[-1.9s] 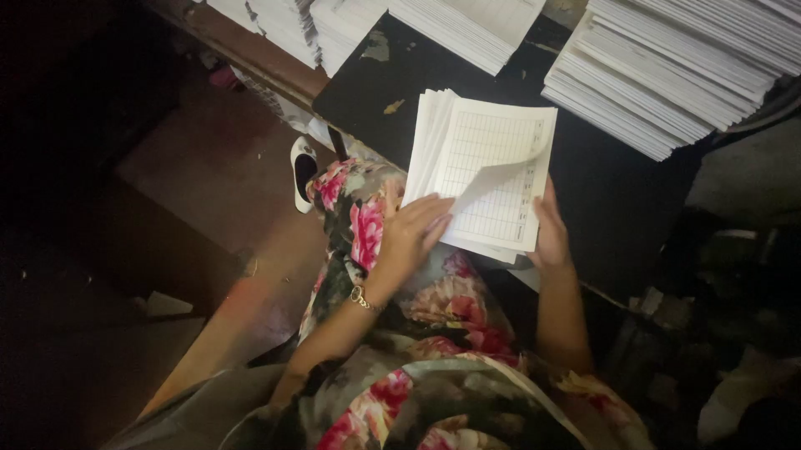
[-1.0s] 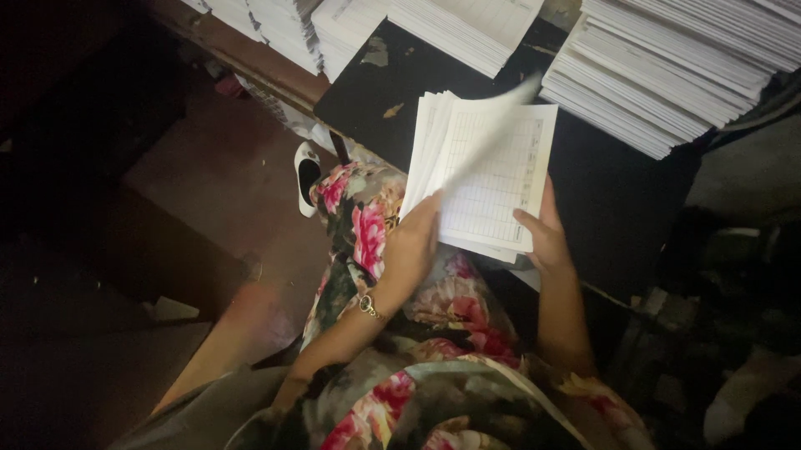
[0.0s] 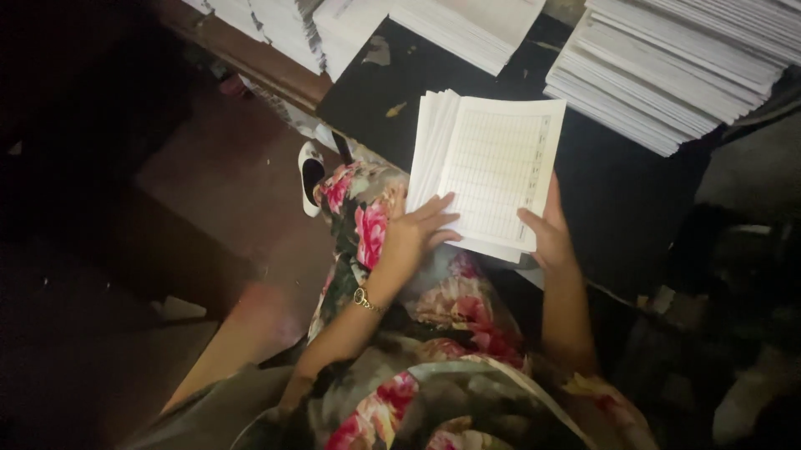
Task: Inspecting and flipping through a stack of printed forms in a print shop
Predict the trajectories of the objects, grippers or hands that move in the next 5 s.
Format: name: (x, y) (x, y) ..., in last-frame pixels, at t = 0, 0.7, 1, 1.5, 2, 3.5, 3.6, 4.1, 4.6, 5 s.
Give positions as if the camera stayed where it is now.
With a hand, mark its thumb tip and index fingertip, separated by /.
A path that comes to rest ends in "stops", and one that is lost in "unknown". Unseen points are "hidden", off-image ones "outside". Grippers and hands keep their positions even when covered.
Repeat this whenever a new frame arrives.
bundle of printed forms: (503, 175) (504, 175) (503, 177) (507, 175) (606, 153) (506, 172) (507, 172) (499, 178) stops
fanned stack of printed forms: (446, 172) (446, 171) (446, 172) (453, 171) (478, 176) (445, 172) (445, 171) (441, 172) stops
left hand: (461, 239)/(458, 219) (454, 225)/(458, 221) (451, 222)/(449, 220) (443, 221)/(453, 196) (472, 247)/(461, 205) (460, 229)/(462, 222) (461, 233)/(467, 225) (469, 246)/(472, 230) (467, 247)/(466, 235) (451, 234)/(464, 204)
right hand: (511, 211)/(549, 162) (518, 215)/(552, 169) (519, 214)/(550, 168) (519, 212)/(553, 168) (615, 223)/(637, 164) (552, 194)/(553, 164) (555, 192)/(553, 162) (521, 212)/(544, 173) (545, 197)/(539, 172) (523, 215)/(541, 174)

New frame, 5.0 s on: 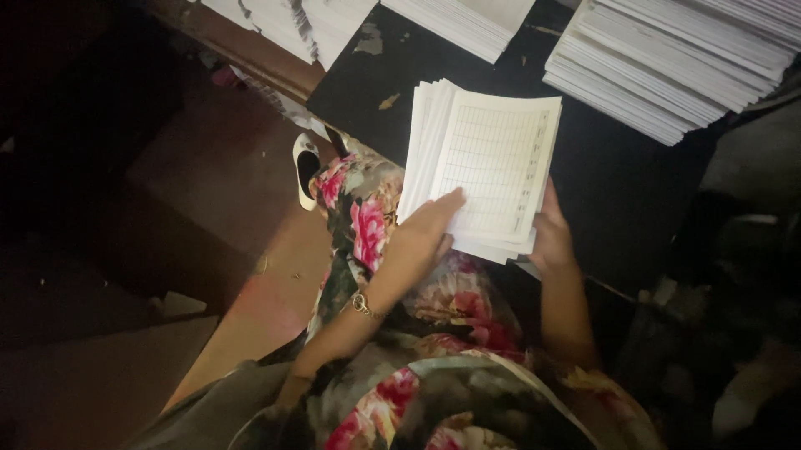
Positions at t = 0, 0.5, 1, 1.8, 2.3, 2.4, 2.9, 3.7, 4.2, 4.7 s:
bundle of printed forms: (498, 170) (549, 165) (511, 170) (501, 170) (504, 178) (503, 173) (603, 160) (503, 173) (502, 172) (584, 165)
fanned stack of printed forms: (437, 162) (465, 176) (440, 172) (436, 167) (449, 169) (447, 169) (474, 176) (439, 168) (440, 167) (469, 175)
left hand: (447, 232)/(461, 201) (421, 224)/(429, 198) (472, 263)/(436, 180) (456, 236)/(453, 225) (441, 223)/(442, 200) (440, 223)/(454, 201) (446, 237)/(459, 203) (458, 237)/(458, 226) (455, 230)/(458, 224) (427, 216)/(439, 199)
right hand: (521, 211)/(540, 169) (565, 212)/(592, 164) (522, 209)/(558, 163) (526, 205)/(553, 160) (520, 205)/(549, 160) (519, 207)/(551, 164) (613, 219)/(650, 160) (530, 201)/(551, 165) (522, 209)/(550, 162) (598, 217)/(626, 172)

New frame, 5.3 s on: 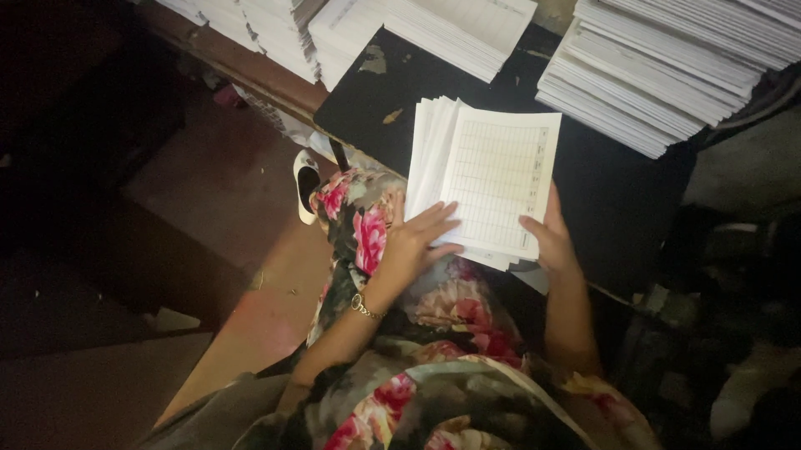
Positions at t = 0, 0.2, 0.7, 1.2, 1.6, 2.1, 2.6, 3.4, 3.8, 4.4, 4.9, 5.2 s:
bundle of printed forms: (502, 183) (502, 183) (504, 182) (500, 183) (514, 184) (562, 166) (504, 183) (513, 185) (581, 166) (503, 184) (505, 182) (512, 182)
fanned stack of printed forms: (442, 176) (442, 177) (442, 176) (442, 176) (454, 177) (466, 180) (442, 177) (452, 176) (471, 180) (440, 176) (442, 175) (448, 176)
left hand: (465, 254)/(461, 224) (461, 247)/(459, 228) (458, 248)/(459, 230) (452, 231)/(456, 226) (441, 227)/(452, 201) (479, 268)/(455, 199) (470, 248)/(467, 222) (437, 230)/(449, 209) (467, 248)/(464, 210) (465, 253)/(463, 236) (456, 241)/(462, 220) (440, 234)/(446, 222)
right hand: (518, 220)/(546, 176) (517, 218)/(546, 172) (528, 210)/(548, 172) (526, 213)/(547, 172) (524, 220)/(552, 178) (583, 215)/(610, 168) (520, 218)/(546, 172) (528, 220)/(555, 179) (601, 223)/(616, 172) (521, 220)/(548, 175) (564, 198)/(547, 170) (522, 224)/(551, 178)

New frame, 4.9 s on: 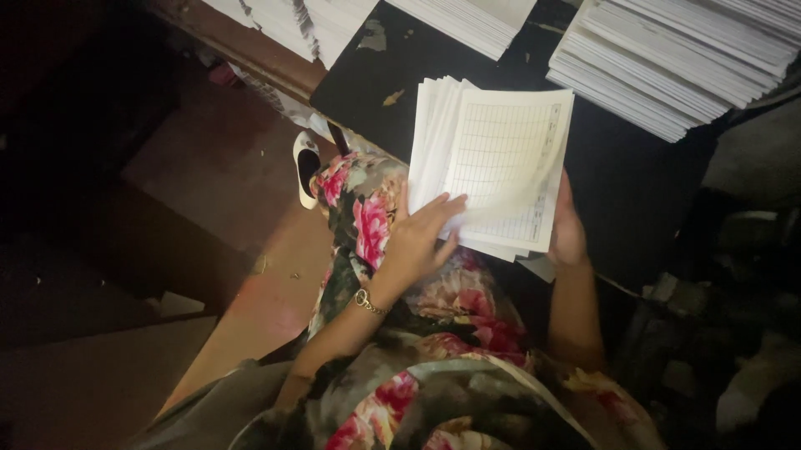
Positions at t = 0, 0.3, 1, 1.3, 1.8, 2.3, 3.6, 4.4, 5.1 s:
bundle of printed forms: (511, 170) (518, 170) (510, 173) (513, 170) (512, 171) (513, 169) (509, 169) (510, 169) (568, 151)
fanned stack of printed forms: (444, 162) (450, 164) (442, 162) (443, 162) (441, 162) (444, 162) (440, 162) (443, 162) (467, 169)
left hand: (458, 232)/(465, 211) (442, 225)/(448, 212) (478, 245)/(451, 181) (468, 238)/(465, 221) (459, 221)/(459, 218) (459, 224)/(458, 222) (468, 240)/(466, 217) (457, 235)/(462, 196) (476, 248)/(465, 191)
right hand: (573, 187)/(556, 156) (528, 214)/(560, 165) (522, 214)/(555, 166) (522, 211)/(556, 160) (554, 194)/(556, 161) (527, 215)/(558, 166) (526, 210)/(559, 161) (528, 209)/(555, 160) (581, 207)/(614, 154)

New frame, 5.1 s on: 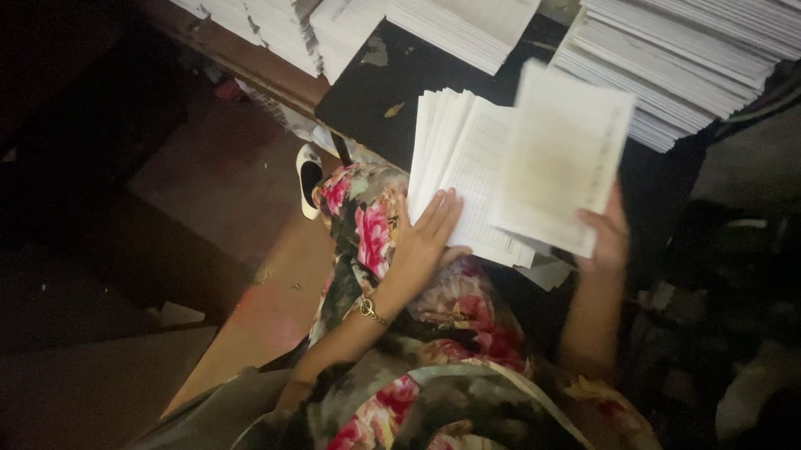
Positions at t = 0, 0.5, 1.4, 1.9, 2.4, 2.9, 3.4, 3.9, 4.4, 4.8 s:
bundle of printed forms: (562, 160) (512, 175) (512, 175) (513, 174) (514, 174) (513, 177) (542, 173) (574, 160) (499, 183) (501, 183)
fanned stack of printed forms: (466, 176) (442, 169) (443, 171) (442, 169) (443, 170) (445, 169) (457, 179) (466, 179) (440, 172) (438, 171)
left hand: (475, 253)/(463, 198) (463, 238)/(464, 224) (462, 236)/(461, 226) (451, 223)/(453, 216) (458, 229)/(460, 227) (456, 229)/(447, 234) (440, 221)/(437, 222) (474, 245)/(462, 218) (469, 257)/(466, 232) (468, 257)/(467, 235)
right hand: (576, 213)/(606, 163) (522, 215)/(558, 167) (572, 192)/(549, 158) (534, 206)/(559, 165) (528, 213)/(560, 169) (528, 213)/(562, 169) (556, 218)/(585, 175) (584, 214)/(621, 170) (514, 219)/(545, 171) (520, 217)/(545, 172)

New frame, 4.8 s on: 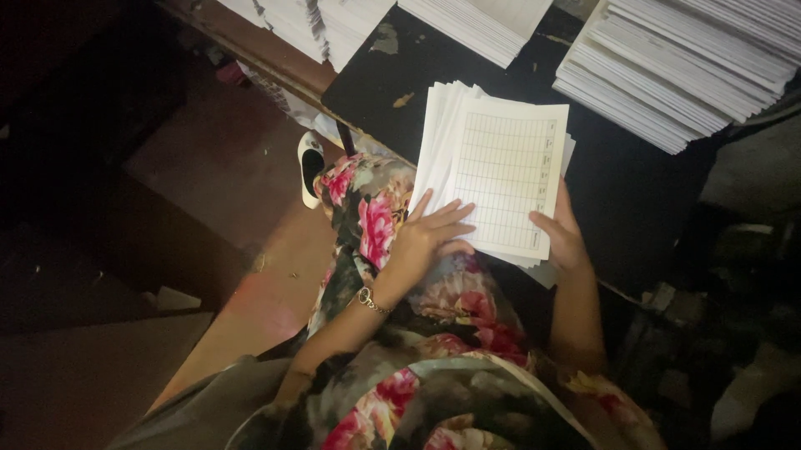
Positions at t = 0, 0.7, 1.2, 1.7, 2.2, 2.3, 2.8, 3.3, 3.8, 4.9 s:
bundle of printed forms: (511, 179) (516, 176) (627, 165) (522, 174) (522, 174) (520, 172) (522, 171) (633, 163) (516, 176) (515, 178)
fanned stack of printed forms: (448, 165) (450, 165) (489, 174) (455, 167) (454, 164) (453, 165) (454, 164) (489, 175) (455, 169) (454, 168)
left hand: (475, 253)/(474, 231) (465, 233)/(476, 219) (467, 235)/(477, 208) (477, 245)/(467, 206) (469, 234)/(466, 216) (466, 229)/(463, 217) (455, 222)/(458, 198) (430, 222)/(461, 194) (477, 245)/(469, 210) (486, 253)/(475, 221)
right hand: (529, 215)/(555, 169) (526, 213)/(561, 166) (632, 226)/(661, 168) (528, 208)/(566, 166) (534, 206)/(565, 164) (548, 202)/(564, 166) (528, 211)/(564, 165) (628, 221)/(657, 166) (535, 213)/(567, 166) (553, 201)/(564, 162)

